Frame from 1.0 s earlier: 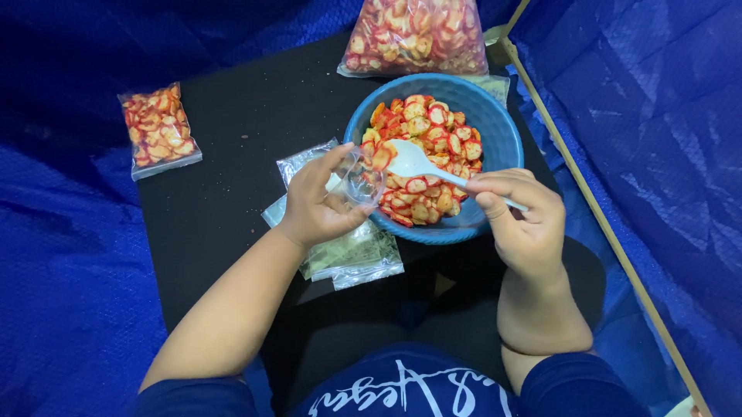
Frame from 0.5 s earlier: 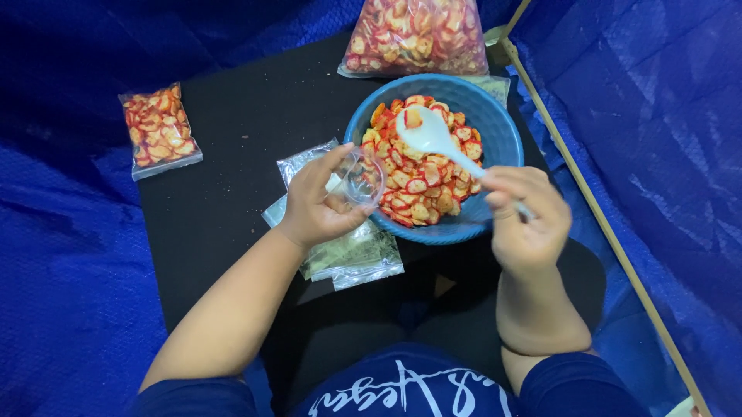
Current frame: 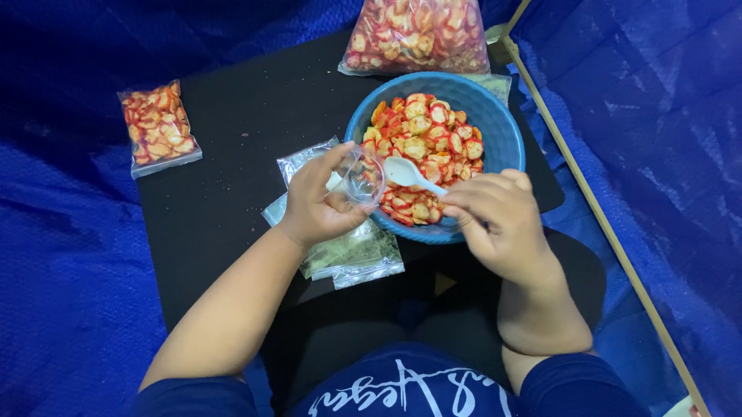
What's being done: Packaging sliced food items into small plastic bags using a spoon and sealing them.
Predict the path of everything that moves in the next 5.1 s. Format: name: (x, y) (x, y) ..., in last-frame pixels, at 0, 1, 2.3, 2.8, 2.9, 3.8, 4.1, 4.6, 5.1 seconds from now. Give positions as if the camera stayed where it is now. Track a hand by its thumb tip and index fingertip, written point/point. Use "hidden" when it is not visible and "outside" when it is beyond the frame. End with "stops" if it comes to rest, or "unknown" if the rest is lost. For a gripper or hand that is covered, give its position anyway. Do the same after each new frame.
white plastic spoon: (423, 182) (416, 192) (426, 181) (437, 171) (433, 174) (416, 193) (403, 197) (407, 196) (413, 200)
right hand: (444, 206)/(442, 204) (437, 200)/(433, 203) (457, 185)/(453, 188) (482, 179)/(475, 181) (481, 181)/(474, 183) (427, 222)/(434, 218) (403, 214)/(406, 212) (415, 212)/(421, 213) (432, 201)/(431, 208)

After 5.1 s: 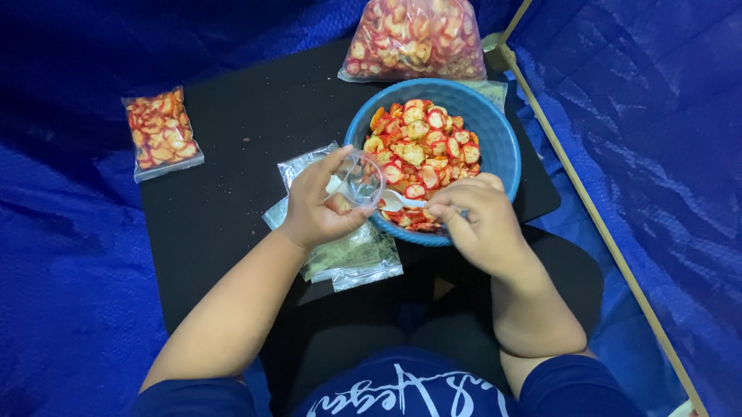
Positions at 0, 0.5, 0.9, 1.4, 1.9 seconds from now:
white plastic spoon: (413, 203) (427, 195) (419, 179) (417, 200) (424, 201)
right hand: (431, 204)/(430, 211) (461, 186)/(457, 192) (450, 217)/(446, 207) (423, 216)/(430, 217) (449, 193)/(449, 201)

